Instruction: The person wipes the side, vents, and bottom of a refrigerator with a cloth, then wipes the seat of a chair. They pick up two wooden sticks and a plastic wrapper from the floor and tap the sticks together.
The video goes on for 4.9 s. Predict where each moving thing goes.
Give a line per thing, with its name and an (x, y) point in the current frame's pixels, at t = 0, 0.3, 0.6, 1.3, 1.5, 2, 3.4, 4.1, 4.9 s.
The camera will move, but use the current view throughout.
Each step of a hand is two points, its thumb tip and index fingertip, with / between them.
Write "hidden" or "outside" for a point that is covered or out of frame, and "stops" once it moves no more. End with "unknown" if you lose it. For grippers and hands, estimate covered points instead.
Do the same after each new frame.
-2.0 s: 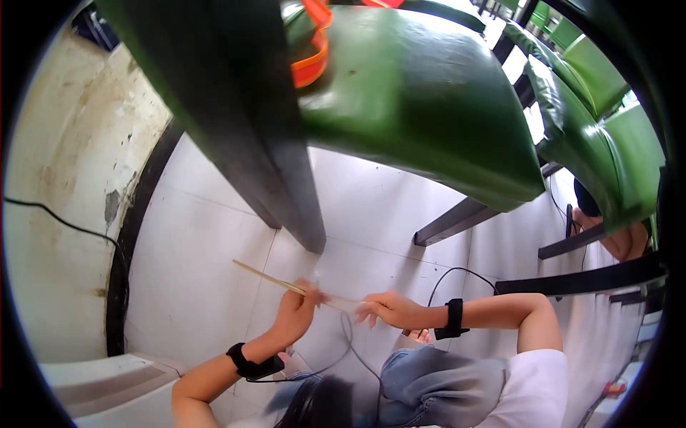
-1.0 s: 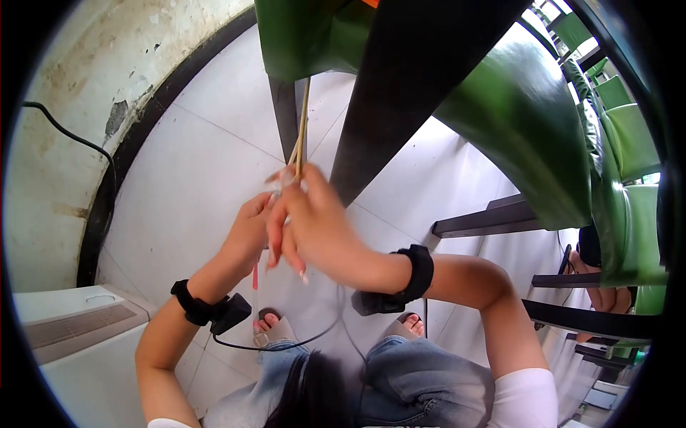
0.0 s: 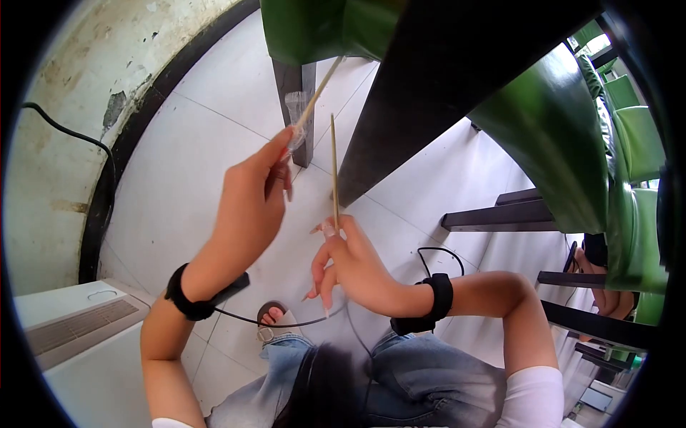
wooden chopstick: (315, 98) (283, 153) (286, 128) (302, 106) (331, 103) (260, 100) (297, 153) (294, 139) (313, 180)
wooden chopstick: (334, 173) (339, 162) (321, 144) (439, 232) (460, 152) (376, 94) (350, 142) (398, 173) (572, 150)
clear and red plastic wrapper: (290, 144) (271, 173) (260, 161) (274, 146) (298, 142) (226, 140) (278, 174) (283, 167) hidden
left hand: (283, 166)/(291, 136) (249, 192)/(261, 166) (250, 175)/(260, 153) (258, 163)/(270, 132) (280, 161)/(295, 133) (206, 167)/(225, 128) (253, 184)/(268, 164) (260, 191)/(266, 163) (248, 265)/(279, 231)
right hand: (330, 227)/(319, 236) (334, 216)/(321, 224) (317, 190)/(307, 202) (450, 238)/(452, 244) (468, 172)/(461, 172) (451, 148)/(445, 131) (426, 174)/(419, 171) (419, 188)/(412, 191) (604, 250)/(593, 236)

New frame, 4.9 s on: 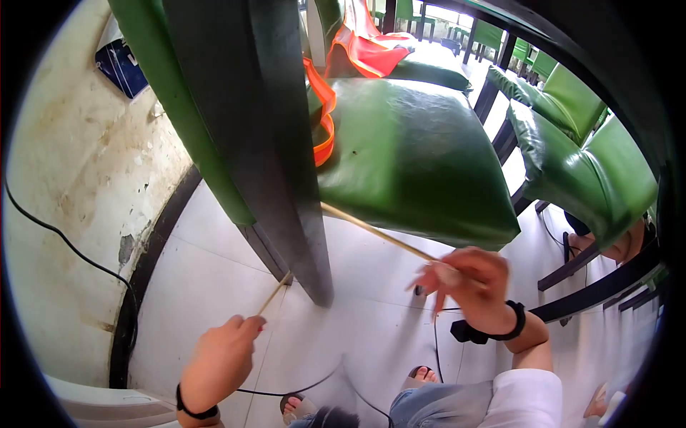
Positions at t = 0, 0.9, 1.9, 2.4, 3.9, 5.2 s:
wooden chopstick: (271, 296) (409, 189) (303, 162) (300, 165) (375, 113) (346, 143)
wooden chopstick: (381, 234) hidden (445, 49) (415, 60) (566, 83) (458, 131)
clear and red plastic wrapper: hidden (380, 254) (267, 277) (258, 290) (328, 202) (305, 237)
left hand: (248, 344)/(260, 325) (364, 282)/(392, 222) (283, 309)/(291, 219) (264, 318)/(282, 235) (360, 235)/(368, 140) (324, 253)/(343, 185)
right hand: (442, 275)/(435, 269) (531, 81)/(510, 55) (523, 110)/(512, 101) (523, 114)/(520, 115) (597, 163)/(586, 127) (592, 192)/(533, 189)

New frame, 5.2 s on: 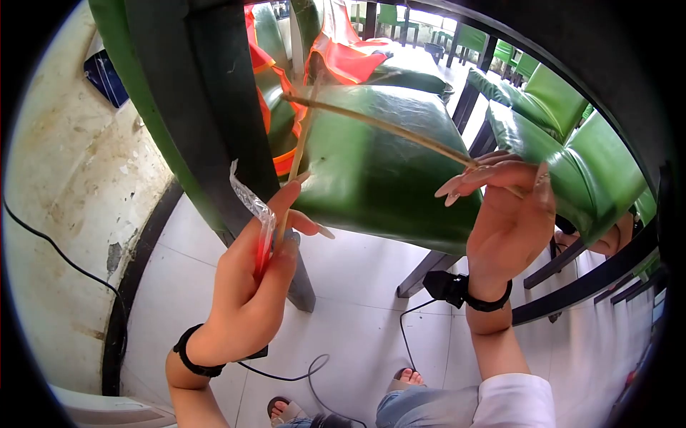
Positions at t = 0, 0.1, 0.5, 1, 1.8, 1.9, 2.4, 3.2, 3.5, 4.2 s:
wooden chopstick: (299, 150) (299, 159) (337, 205) (364, 218) (337, 214) (333, 212) (310, 199) (198, 187) (215, 188) (239, 173)
wooden chopstick: (402, 132) (402, 143) (406, 202) (433, 218) (403, 217) (396, 215) (414, 191) (407, 86) (385, 96) (369, 73)
clear and red plastic wrapper: (264, 238) (267, 244) (311, 276) (327, 293) (291, 303) (288, 300) (268, 296) (176, 394) (190, 383) (198, 328)
left hand: (282, 252)/(299, 189) (284, 259)/(301, 197) (307, 292)/(330, 250) (316, 306)/(347, 266) (286, 315)/(319, 268) (284, 313)/(316, 265) (266, 308)/(293, 261) (211, 356)/(190, 279) (228, 350)/(206, 271) (235, 310)/(227, 230)
right hand: (551, 182)/(484, 183) (543, 184)/(484, 191) (476, 238)/(483, 226) (500, 249)/(502, 251) (466, 265)/(461, 248) (463, 268)/(455, 251) (456, 262)/(449, 251) (460, 177)/(461, 157) (448, 180)/(451, 167) (427, 134)/(430, 130)

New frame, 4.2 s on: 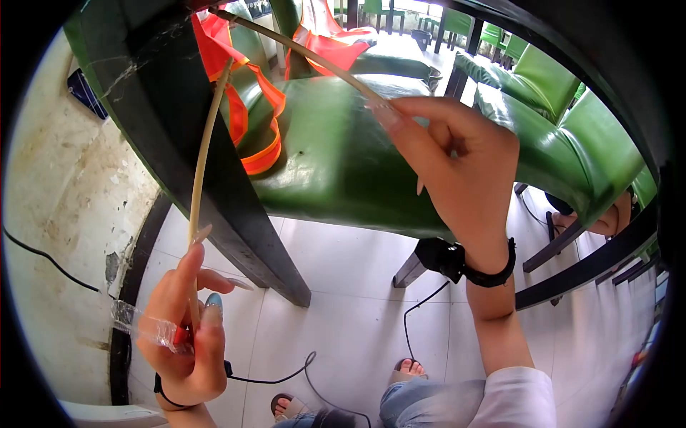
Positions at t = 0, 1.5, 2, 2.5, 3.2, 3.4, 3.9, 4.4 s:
wooden chopstick: (198, 182) (198, 151) (178, 151) (205, 153) (195, 160) (190, 164) (191, 170) (220, 163)
wooden chopstick: (322, 62) (488, 89) (423, 69) (397, 85) (378, 92) (373, 103) (469, 109) (529, 141)
clear and red plastic wrapper: (171, 336) (158, 319) (149, 329) (166, 315) (162, 324) (163, 332) (167, 350) (172, 357)
left hand: (207, 317)/(190, 240) (190, 294)/(194, 250) (180, 301)/(182, 255) (200, 294)/(201, 248) (198, 299)/(195, 251) (194, 305)/(192, 257) (196, 316)/(193, 271) (212, 327)/(211, 272)
right hand: (390, 121)/(395, 116) (512, 119)/(515, 108) (485, 110)/(483, 90) (466, 138)/(467, 120) (476, 161)/(477, 144) (486, 173)/(485, 156) (514, 187)/(509, 175) (543, 213)/(517, 210)

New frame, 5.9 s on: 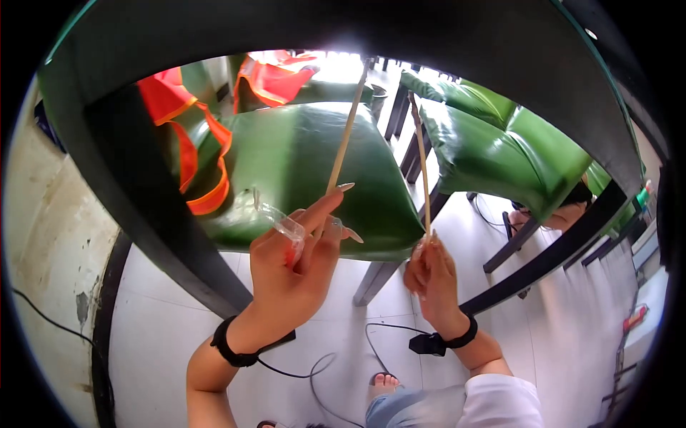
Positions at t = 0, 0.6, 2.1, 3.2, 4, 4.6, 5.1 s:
wooden chopstick: (343, 148) (421, 166) (472, 150) (486, 146) (504, 151) (489, 138) (474, 155)
wooden chopstick: (423, 166) (524, 187) (543, 139) (577, 209) (544, 167) (552, 142) (537, 114)
clear and red plastic wrapper: (293, 241) (392, 227) (467, 197) (486, 193) (487, 201) (489, 191) (472, 201)
left hand: (332, 235)/(343, 192) (415, 235)/(418, 198) (475, 209)/(478, 170) (495, 210)/(491, 169) (489, 209)/(500, 172) (494, 197)/(493, 153) (474, 212)/(477, 173)
right hand: (435, 239)/(422, 254) (507, 210)/(497, 213) (538, 167)/(528, 163) (552, 223)/(544, 218) (540, 216)/(528, 214) (548, 183)/(537, 175) (533, 143)/(521, 138)

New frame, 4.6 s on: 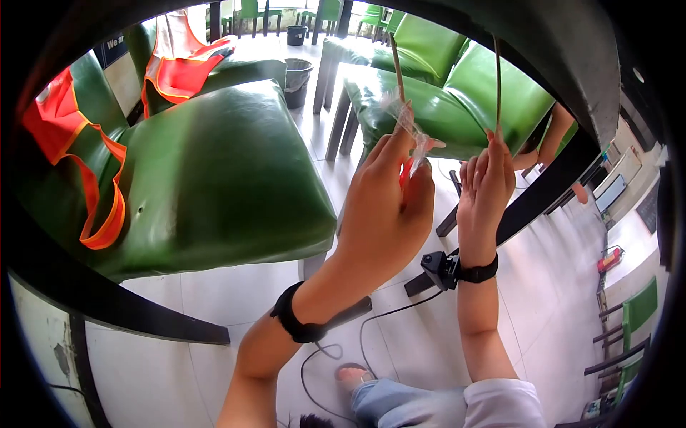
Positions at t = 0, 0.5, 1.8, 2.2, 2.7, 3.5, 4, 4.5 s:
wooden chopstick: (401, 88) (388, 114) (20, 176) (78, 109) (107, 42) hidden hidden hidden
wooden chopstick: (498, 88) (475, 59) (256, 116) (357, 82) (465, 64) hidden hidden hidden
clear and red plastic wrapper: (411, 160) (394, 175) (103, 295) (134, 240) (134, 163) hidden hidden hidden
left hand: (418, 168)/(411, 108) (398, 187)/(395, 137) (27, 234)/(26, 159) (76, 164)/(75, 118) (90, 69)/(104, 46) (150, 30)/(158, 26) (170, 83)/(179, 75) (212, 54)/(219, 47)
right hand: (498, 138)/(482, 130) (474, 93)/(457, 89) (326, 156)/(337, 153) (416, 127)/(401, 130) (489, 109)/(476, 99) (471, 61)/(473, 57) (471, 85)/(475, 82) (456, 60)/(461, 61)

